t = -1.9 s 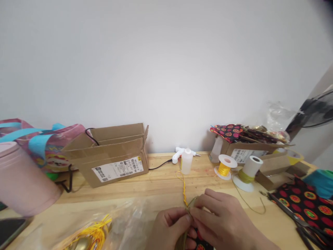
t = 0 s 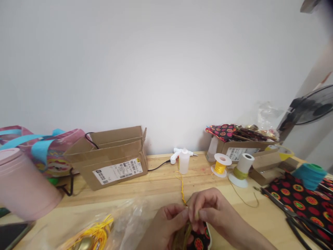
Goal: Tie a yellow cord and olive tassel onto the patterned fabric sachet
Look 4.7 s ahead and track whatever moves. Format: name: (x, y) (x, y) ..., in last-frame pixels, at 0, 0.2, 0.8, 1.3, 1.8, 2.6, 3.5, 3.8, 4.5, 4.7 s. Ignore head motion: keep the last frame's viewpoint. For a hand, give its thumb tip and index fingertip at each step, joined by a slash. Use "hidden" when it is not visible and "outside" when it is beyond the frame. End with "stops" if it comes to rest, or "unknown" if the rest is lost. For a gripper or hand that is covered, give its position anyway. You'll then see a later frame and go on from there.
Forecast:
olive green cord tassel: (182, 231) (181, 230) (188, 234) (188, 225) (194, 221) (186, 222) (185, 215) (186, 218) (183, 216) (183, 217)
left hand: (189, 209)/(189, 220) (187, 207)/(183, 217) (194, 212)/(201, 221) (183, 197)/(202, 220) (193, 208)/(199, 229) (189, 204)/(190, 205) (186, 202)/(191, 203) (188, 205)/(193, 202) (188, 202)/(192, 198) (188, 203)/(193, 199)
right hand: (197, 214)/(196, 219) (197, 231)/(197, 234) (197, 194)/(195, 200) (204, 178)/(188, 179) (208, 174)/(194, 175) (197, 193)/(197, 199) (188, 198)/(189, 202) (186, 199)/(189, 204) (190, 213)/(184, 208) (189, 210)/(183, 206)

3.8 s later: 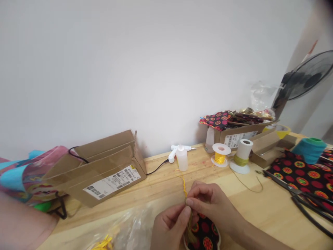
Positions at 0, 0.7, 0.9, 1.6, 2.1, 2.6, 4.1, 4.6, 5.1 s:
olive green cord tassel: (189, 222) (186, 221) (186, 222) (188, 226) (188, 224) (187, 229) (186, 236) (186, 231) (187, 228)
left hand: (190, 207)/(195, 202) (189, 204)/(193, 199) (189, 206)/(194, 200) (190, 207)/(197, 205) (188, 205)/(197, 208) (190, 208)/(193, 208) (195, 216)/(197, 231) (189, 208)/(195, 211) (188, 206)/(192, 207)
right hand: (186, 202)/(190, 206) (193, 217)/(186, 212) (191, 213)/(185, 210) (190, 205)/(188, 207) (188, 205)/(191, 209) (193, 187)/(194, 194) (195, 185)/(199, 191) (191, 204)/(192, 213) (191, 204)/(193, 213)

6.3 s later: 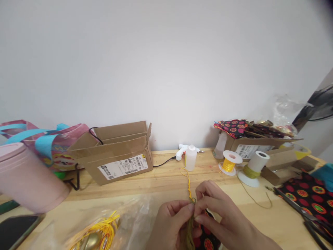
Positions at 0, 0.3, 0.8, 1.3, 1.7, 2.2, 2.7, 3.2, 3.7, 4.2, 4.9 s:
olive green cord tassel: (190, 226) (190, 226) (191, 226) (192, 228) (191, 225) (191, 227) (195, 227) (193, 228) (193, 228) (191, 232) (194, 207)
left hand: (198, 203)/(199, 209) (196, 204)/(201, 211) (201, 204)/(206, 207) (204, 208)/(208, 207) (201, 204)/(206, 207) (202, 206)/(207, 210) (200, 204)/(208, 213) (201, 208)/(205, 226) (203, 210)/(207, 223) (203, 212)/(208, 227) (198, 207)/(200, 228)
right hand: (199, 212)/(201, 221) (198, 216)/(201, 225) (198, 203)/(200, 210) (199, 201)/(200, 207) (198, 197)/(202, 206) (197, 204)/(194, 201) (196, 200)/(198, 208) (201, 195)/(192, 197) (199, 211)/(192, 207) (198, 216)/(194, 212) (195, 204)/(197, 207)

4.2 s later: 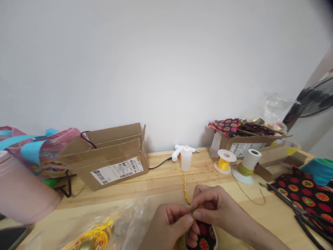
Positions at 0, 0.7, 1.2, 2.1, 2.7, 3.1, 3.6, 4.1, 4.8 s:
olive green cord tassel: (185, 235) (188, 208) (181, 227) (169, 215) (177, 222) (189, 213) (190, 211) (193, 214) (192, 211)
left hand: (197, 214)/(202, 228) (193, 208)/(195, 229) (192, 207)/(195, 230) (177, 191)/(180, 202) (184, 199)/(182, 217) (194, 212)/(198, 228) (191, 206)/(194, 223) (196, 211)/(195, 229) (195, 214)/(197, 234)
right hand: (192, 217)/(189, 213) (189, 205)/(191, 209) (188, 206)/(191, 211) (191, 206)/(187, 211) (191, 218)/(186, 226) (195, 206)/(193, 211) (193, 202)/(188, 204) (195, 215)/(187, 213) (197, 209)/(192, 212)

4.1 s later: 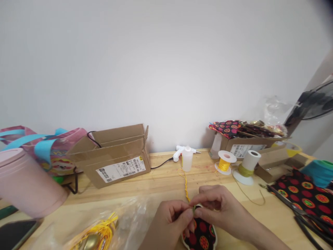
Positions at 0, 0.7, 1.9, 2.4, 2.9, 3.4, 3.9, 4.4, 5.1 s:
olive green cord tassel: (193, 211) (193, 208) (192, 207) (187, 202) (202, 219) (188, 201) (197, 211) (189, 200) (191, 203)
left hand: (196, 208)/(195, 225) (196, 211)/(198, 229) (191, 205)/(190, 229) (186, 199)/(187, 217) (198, 221)/(196, 244) (187, 202)/(188, 221) (195, 214)/(200, 223) (188, 203)/(189, 220) (190, 204)/(194, 214)
right hand: (195, 212)/(187, 209) (197, 207)/(193, 209) (193, 200)/(191, 207) (195, 212)/(196, 219) (198, 202)/(197, 208) (195, 213)/(196, 221) (195, 200)/(197, 205) (188, 212)/(192, 221) (198, 199)/(192, 194)

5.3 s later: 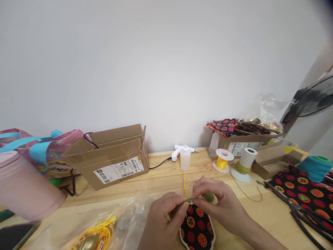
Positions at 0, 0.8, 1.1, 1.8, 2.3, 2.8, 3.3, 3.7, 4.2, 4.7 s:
olive green cord tassel: (189, 201) (185, 196) (186, 197) (186, 202) (187, 202) (186, 199) (192, 208) (184, 198) (193, 208) (184, 196)
left hand: (187, 204)/(193, 212) (185, 198)/(190, 207) (185, 201)/(190, 209) (189, 205)/(196, 203) (188, 201)/(189, 216) (186, 200)/(187, 217) (190, 212)/(193, 229) (182, 200)/(186, 214) (190, 212)/(193, 230) (182, 199)/(185, 213)
right hand: (193, 199)/(192, 204) (194, 212)/(191, 220) (190, 201)/(189, 202) (190, 199)/(189, 204) (188, 198)/(188, 202) (191, 202)/(189, 214) (190, 203)/(188, 213) (195, 215)/(191, 221) (191, 197)/(191, 204) (194, 212)/(191, 220)

